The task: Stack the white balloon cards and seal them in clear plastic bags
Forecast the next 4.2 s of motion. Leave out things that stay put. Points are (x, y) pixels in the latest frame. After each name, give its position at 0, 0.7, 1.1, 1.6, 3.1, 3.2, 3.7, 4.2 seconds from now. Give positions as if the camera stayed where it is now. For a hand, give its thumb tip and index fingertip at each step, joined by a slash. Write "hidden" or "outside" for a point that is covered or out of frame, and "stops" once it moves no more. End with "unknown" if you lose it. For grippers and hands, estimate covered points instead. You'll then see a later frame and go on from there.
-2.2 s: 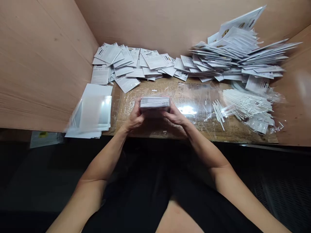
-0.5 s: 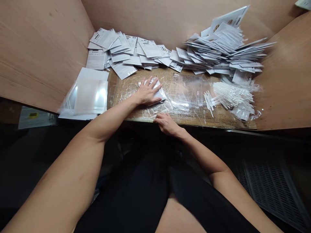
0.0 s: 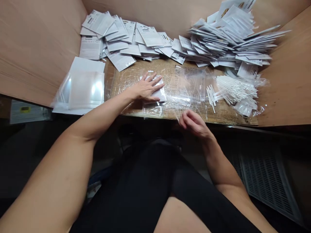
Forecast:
stack of white cards in a clear bag: (155, 89) (154, 99) (155, 100) (157, 104) (79, 74) stops
stack of white balloon cards: hidden hidden hidden hidden (149, 33) (145, 27) (136, 47) (133, 48)
left hand: (161, 101)/(165, 86) (148, 120)/(150, 118) (145, 101)/(142, 110) (148, 104)/(145, 109) (140, 54)/(140, 59) (138, 50)/(138, 57) (137, 48)/(135, 45) (130, 48)/(131, 47)
right hand: (179, 120)/(178, 125) (164, 120)/(162, 119) (165, 103)/(164, 111) (161, 100)/(166, 100) unknown

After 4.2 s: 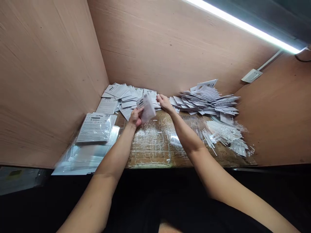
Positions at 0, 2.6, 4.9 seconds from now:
stack of white balloon cards: (146, 109) (196, 140) (200, 139)
small bunch of white balloon cards: hidden (164, 114) (147, 110)
left hand: (143, 108)/(143, 106) (152, 114)/(149, 113) (143, 112)/(141, 110)
right hand: (154, 99)/(155, 99) (197, 135)/(201, 133) (151, 105)/(156, 104)

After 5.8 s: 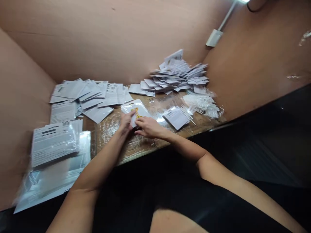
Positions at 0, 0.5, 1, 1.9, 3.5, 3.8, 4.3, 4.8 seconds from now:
stack of white balloon cards: (176, 118) (178, 117) (148, 113) (128, 109) (165, 158) (169, 137) (185, 148) (185, 158)
small bunch of white balloon cards: (136, 111) (152, 124) hidden hidden hidden hidden hidden hidden
clear plastic bag: hidden hidden hidden hidden hidden (175, 118) (172, 116) (169, 123)
left hand: (138, 109)/(135, 108) (155, 122)/(153, 119) unknown
right hand: (140, 125)/(140, 121) (176, 121)/(178, 116) (151, 114)/(152, 108) (146, 83)/(145, 85) (164, 146)/(158, 143) (168, 142)/(170, 135) (185, 151)/(182, 145) (188, 159)/(180, 153)

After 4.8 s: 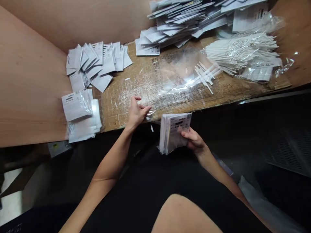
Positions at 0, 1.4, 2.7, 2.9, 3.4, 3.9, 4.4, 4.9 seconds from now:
stack of white balloon cards: (174, 132) (171, 144) (142, 96) (141, 92) (141, 89) (133, 79) (143, 80) (144, 82)
clear plastic bag: (163, 91) (166, 111) (144, 107) (143, 103) (141, 100) (136, 88) (146, 87) (145, 90)
left hand: (151, 108)/(141, 102) (161, 122)/(162, 123) (141, 103)/(131, 91) (144, 104)/(139, 98) (135, 99)/(130, 89) (136, 91)/(134, 88) (143, 82)/(142, 72) (146, 88)/(146, 73)
right hand: (180, 133)/(176, 126) (175, 144)/(170, 142) (147, 101)/(148, 84) (149, 98)/(150, 92) (148, 93)/(151, 88) (143, 87)/(146, 80) (158, 91)/(157, 83) (145, 109)/(147, 111)

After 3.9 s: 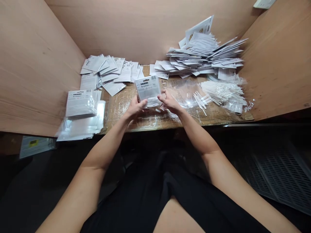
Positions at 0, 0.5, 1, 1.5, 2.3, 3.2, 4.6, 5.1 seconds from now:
stack of white balloon cards: (148, 91) (153, 94) (154, 96) (152, 96) (152, 109) (153, 111) (73, 98) (73, 98)
clear plastic bag: (150, 98) (156, 100) (155, 102) (154, 103) (152, 115) (153, 112) hidden hidden
left hand: (149, 101)/(146, 98) (154, 95)/(153, 88) (155, 100)/(157, 89) (160, 109)/(163, 96) (152, 124)/(159, 115) (143, 114)/(143, 122) (110, 84)/(115, 87) (127, 80)/(126, 78)
right hand: (156, 99)/(157, 95) (165, 105)/(165, 99) (152, 118)/(152, 120) (154, 122)/(152, 125) (192, 148)/(197, 157) (163, 110)/(163, 115) (136, 73)/(136, 75) (123, 64)/(125, 63)

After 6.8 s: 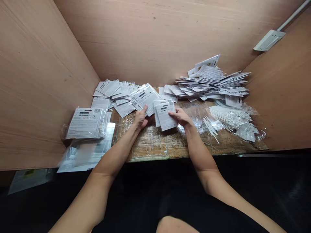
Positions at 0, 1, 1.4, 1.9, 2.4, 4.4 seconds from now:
bunch of white balloon cards: (165, 114) (168, 117) (168, 118) (167, 109) hidden (192, 116)
few white balloon cards: (147, 98) (155, 99) (154, 101) (137, 92) (136, 95) (147, 114)
left hand: (149, 104)/(148, 103) (147, 103)/(147, 103) (153, 107)/(153, 107) (139, 100)/(140, 100) (137, 100)/(135, 100) (147, 110)/(142, 103)
right hand: (168, 112)/(167, 111) (169, 116)/(168, 109) (173, 117)/(172, 114) (169, 108)/(170, 103) unknown

